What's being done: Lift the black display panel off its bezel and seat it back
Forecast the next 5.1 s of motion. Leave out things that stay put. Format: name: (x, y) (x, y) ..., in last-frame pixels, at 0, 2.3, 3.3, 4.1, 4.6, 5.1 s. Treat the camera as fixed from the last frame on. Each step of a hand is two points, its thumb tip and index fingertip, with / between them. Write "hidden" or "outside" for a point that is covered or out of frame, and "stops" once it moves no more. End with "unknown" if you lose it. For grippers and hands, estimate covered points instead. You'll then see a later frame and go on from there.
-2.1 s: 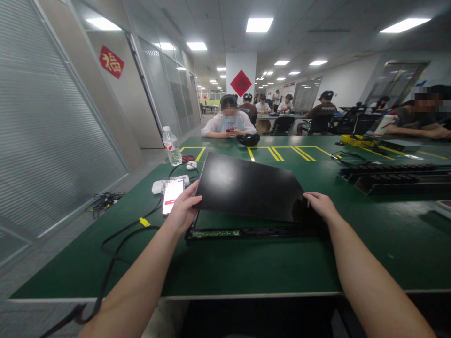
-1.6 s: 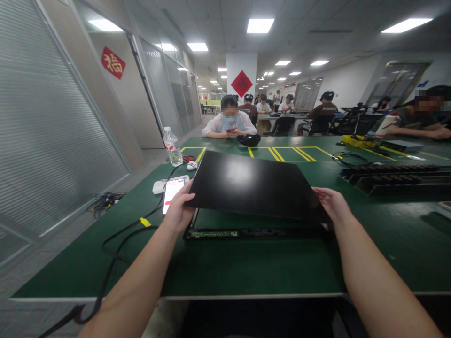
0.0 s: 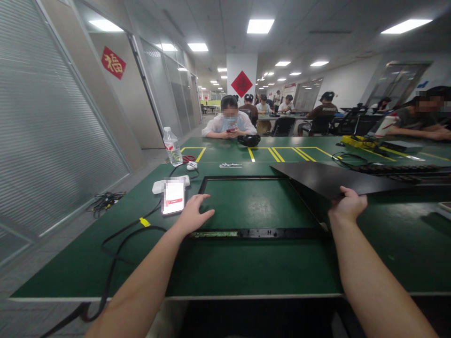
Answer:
black display panel: (340, 179) (331, 183) (309, 176) (272, 184) (246, 189) (236, 190)
left hand: (213, 210)/(211, 198) (212, 214)/(214, 208) (209, 204)/(208, 196) (193, 191)/(197, 188) (187, 190)/(190, 182) (185, 190)/(187, 181)
right hand: (337, 188)/(350, 186) (326, 199)/(331, 194) (330, 189)/(334, 182) unknown

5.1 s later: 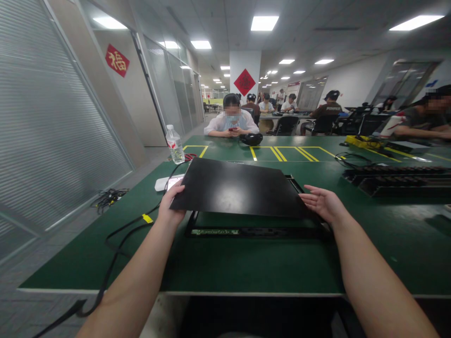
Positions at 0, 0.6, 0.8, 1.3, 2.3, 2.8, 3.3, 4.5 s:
black display panel: (238, 188) (246, 192) (248, 192) (250, 195) (254, 197) stops
left hand: (187, 187)/(189, 179) (194, 190)/(197, 180) (198, 191)/(198, 183) (204, 194)/(202, 186) (208, 198)/(206, 190) (208, 198)/(207, 191) stops
right hand: (309, 194)/(304, 187) (311, 191)/(309, 190) (314, 192)/(311, 190) (315, 192)/(312, 193) (311, 196)/(309, 197) (311, 197)/(309, 199) unknown

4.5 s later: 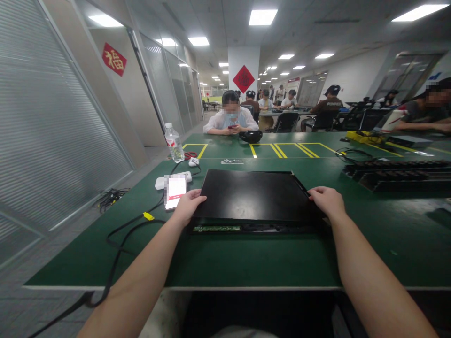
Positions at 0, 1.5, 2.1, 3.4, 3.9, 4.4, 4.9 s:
left hand: (209, 199)/(206, 191) (206, 195)/(204, 188) (206, 202)/(207, 197) (205, 204)/(206, 199) (206, 205)/(207, 195) (199, 203)/(201, 196) (195, 206)/(202, 195)

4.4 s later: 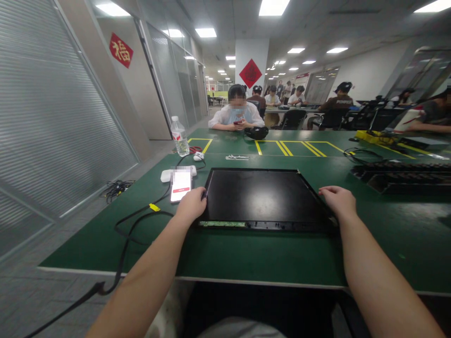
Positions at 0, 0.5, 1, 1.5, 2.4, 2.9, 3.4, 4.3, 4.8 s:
left hand: (204, 197)/(206, 191) (200, 200)/(207, 190) (203, 196)/(205, 184) (205, 195)/(203, 184) (210, 188)/(203, 179) (211, 187)/(211, 183) (213, 189)/(210, 187) (216, 189)/(212, 182) (215, 185)/(214, 176)

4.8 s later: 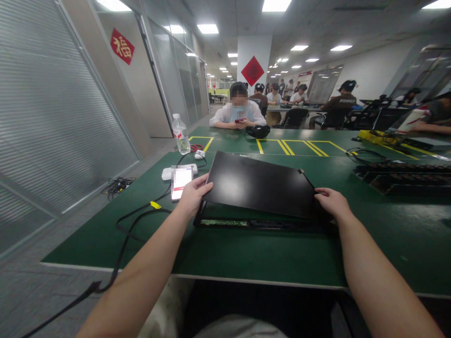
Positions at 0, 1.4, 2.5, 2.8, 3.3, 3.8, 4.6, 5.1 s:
black display panel: (261, 185) (272, 178) (362, 180) (358, 180) (346, 180) (342, 180) hidden hidden
left hand: (216, 184)/(214, 174) (206, 178)/(211, 175) (220, 197)/(218, 189) (222, 200)/(222, 191) (229, 213)/(229, 202) (230, 216)/(230, 205) (231, 218)/(234, 208) (227, 206)/(229, 199)
right hand: (315, 195)/(313, 192) (333, 180)/(324, 179) (364, 187)/(374, 190) (361, 191)/(374, 192) (346, 195)/(357, 194) (341, 196)/(352, 192) unknown

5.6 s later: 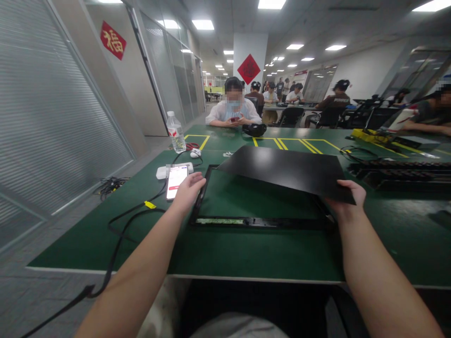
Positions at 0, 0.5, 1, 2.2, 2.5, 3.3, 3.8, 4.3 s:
black display panel: (292, 170) (269, 175) (245, 178) (255, 185) stops
left hand: (206, 179)/(203, 175) (198, 177)/(202, 170) (187, 173)/(190, 163) (207, 184)/(210, 172) (209, 185)/(212, 174) (211, 187)/(213, 176) (211, 185)/(210, 177) (211, 185)/(209, 177)
right hand: (337, 182)/(335, 171) (330, 183)/(324, 174) (309, 188)/(305, 183) (319, 185)/(317, 187) (318, 185)/(317, 187) (316, 189)/(314, 189) stops

